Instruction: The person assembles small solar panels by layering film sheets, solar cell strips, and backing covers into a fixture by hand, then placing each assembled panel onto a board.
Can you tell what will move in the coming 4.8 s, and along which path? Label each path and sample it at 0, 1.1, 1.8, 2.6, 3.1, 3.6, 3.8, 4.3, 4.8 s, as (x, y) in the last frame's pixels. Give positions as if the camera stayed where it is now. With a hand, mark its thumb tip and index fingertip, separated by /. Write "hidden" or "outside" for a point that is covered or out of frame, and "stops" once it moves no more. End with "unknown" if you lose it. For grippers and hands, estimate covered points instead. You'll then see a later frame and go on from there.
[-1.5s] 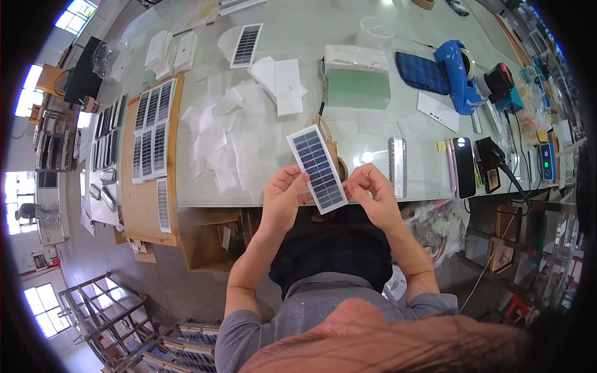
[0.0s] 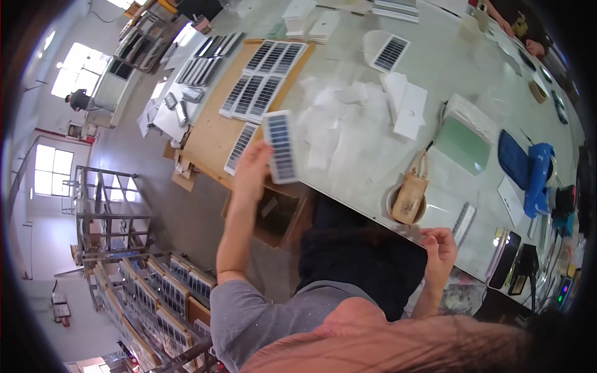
small white-edged solar panel: (281, 146) (235, 147) stops
clear glass plate: hidden hidden (418, 190) (403, 201) (403, 201) (393, 220) (392, 224) (391, 243) (412, 240)
translucent film sheet: hidden hidden (352, 166) (401, 205) (405, 198) (360, 241) (365, 247) (370, 269) (354, 266)
left hand: (270, 149)/(273, 144) (360, 117)/(351, 112) (372, 141)/(365, 141) (383, 231)/(388, 195) (382, 227)/(388, 224) (367, 219)/(369, 219) (382, 225)/(379, 235) (383, 245)/(382, 255) (391, 247)/(373, 264)
right hand: (427, 235)/(427, 235) (459, 143)/(463, 138) (414, 186)/(431, 159) (414, 186)/(413, 186) (417, 178)/(419, 175) (395, 233)/(408, 213) (390, 242)/(402, 225) (392, 260)/(413, 246) (393, 251)/(458, 207)

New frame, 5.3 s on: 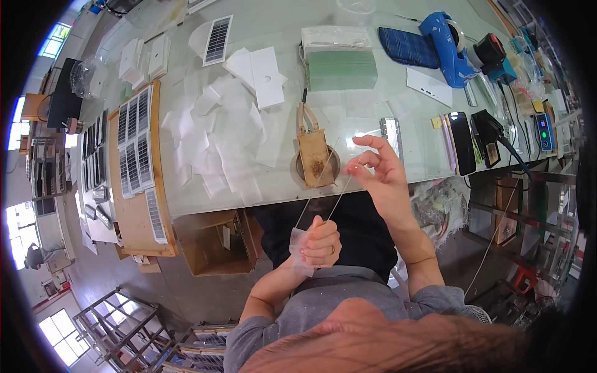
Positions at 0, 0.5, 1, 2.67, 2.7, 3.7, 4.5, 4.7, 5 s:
clear glass plate: (326, 193) (323, 190) (321, 158) (317, 157) (317, 157) (317, 157) (317, 157) hidden hidden
translucent film sheet: (300, 252) (301, 249) (314, 241) (320, 157) (320, 157) (316, 156) (316, 156) (316, 156) hidden
solar cell strip: (391, 138) (391, 138) (391, 138) (391, 138) (391, 138) (391, 138) (387, 144) (315, 154) (301, 156)
left hand: (318, 213)/(306, 238) (321, 208)/(310, 233) (319, 213)/(321, 225) (316, 193)/(316, 189) (316, 193)/(316, 189) (311, 203)/(318, 189) (317, 204)/(325, 193) (317, 206)/(325, 194) (314, 208)/(325, 195)
right hand: (351, 168)/(354, 140) (346, 159)/(347, 138) (327, 131)/(323, 116) (321, 130)/(329, 124) (321, 130)/(329, 124) (349, 127)/(353, 105) (394, 133)/(394, 110) (340, 133)/(339, 111) (316, 139)/(317, 119)

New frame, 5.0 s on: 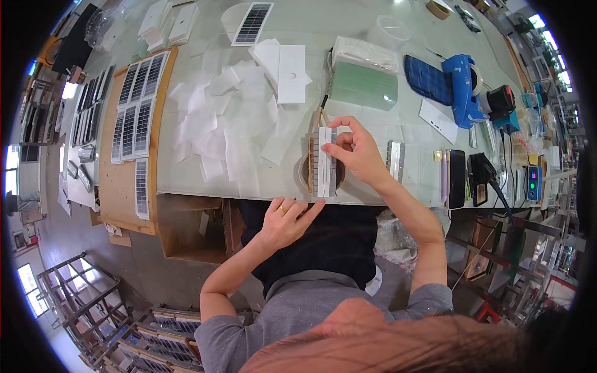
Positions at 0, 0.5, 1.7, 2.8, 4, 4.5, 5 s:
white backing sheet with hole: (292, 74) (292, 74) (292, 74) (292, 74) (301, 83) (324, 164) (323, 167)
right hand: (326, 147)/(331, 128) (326, 150)/(332, 132) (325, 149)/(331, 131) (325, 149)/(333, 133) (316, 88)/(309, 87) (332, 160)/(346, 159) (329, 161)/(344, 162)

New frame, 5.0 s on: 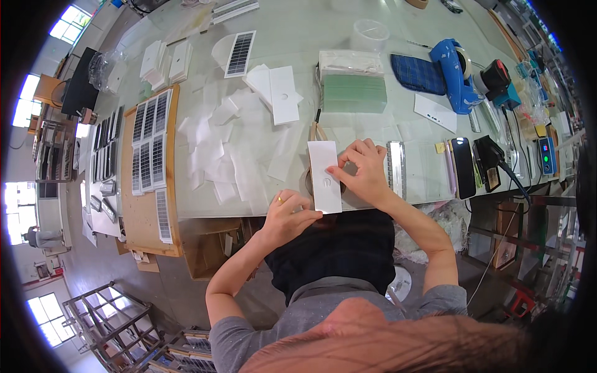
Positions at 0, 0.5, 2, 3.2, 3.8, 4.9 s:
solar cell strip: hidden hidden (319, 192) (163, 210) (163, 218) (163, 218)
clear glass plate: hidden hidden hidden (359, 149) (326, 172) (327, 176)
translucent film sheet: hidden hidden hidden hidden (278, 164) (331, 183)
left hand: (315, 218)/(318, 214) (317, 211)/(322, 204) (312, 197)/(298, 183) (167, 203)/(162, 196) (286, 144)/(277, 136) (321, 218)/(327, 215)
right hand: (331, 171)/(345, 169) (337, 204)/(346, 177) (343, 106)/(347, 92) (355, 139)/(352, 115) (329, 162)/(330, 138) (332, 159)/(334, 155)

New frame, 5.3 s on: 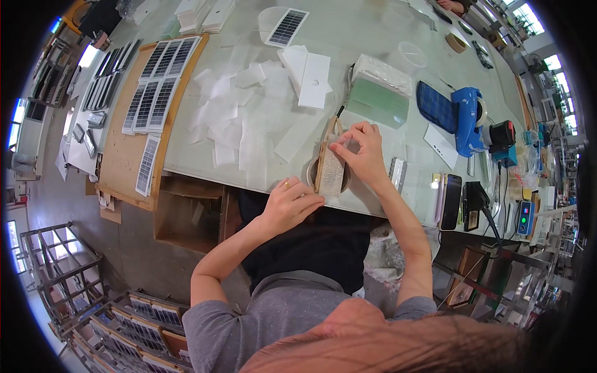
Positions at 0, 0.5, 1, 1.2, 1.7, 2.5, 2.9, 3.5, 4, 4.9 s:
solar cell strip: (397, 175) (397, 175) (397, 175) (405, 182) (380, 171) (330, 164) stops
left hand: (319, 203)/(320, 200) (319, 206)/(320, 201) (319, 215)/(324, 204) (318, 215)/(324, 203) (321, 215)/(327, 201) (318, 214)/(326, 201) (316, 214)/(325, 202) (311, 214)/(325, 202) (311, 213)/(325, 201) (304, 102)/(305, 93)
right hand: (334, 148)/(344, 143) (334, 147)/(345, 136) (394, 185)/(405, 159) (391, 190)/(405, 163) (386, 164)/(394, 143) (338, 155)/(345, 138) (338, 156)/(345, 139) (337, 153)/(345, 138) (335, 153)/(345, 137) (336, 135)/(344, 126)

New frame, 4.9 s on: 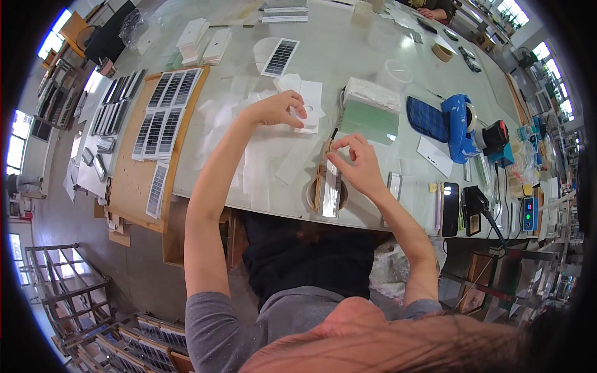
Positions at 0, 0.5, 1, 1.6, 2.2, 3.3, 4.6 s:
solar cell strip: (330, 186) (329, 187) hidden hidden hidden (334, 194) (162, 176)
white backing sheet with hole: (309, 106) (309, 107) (331, 186) (329, 188) (333, 184) hidden hidden
left hand: (300, 128)/(301, 119) (299, 115)/(300, 106) (314, 224)/(317, 220) (312, 223)/(314, 220) (321, 213)/(328, 199) (321, 195)/(331, 188) (165, 188)/(150, 176)
right hand: (331, 156)/(338, 147) (320, 116)/(314, 116) (337, 177)/(348, 177) (334, 179)/(346, 179) (340, 209)/(345, 196) (353, 170)/(346, 173) (361, 175)/(355, 171)

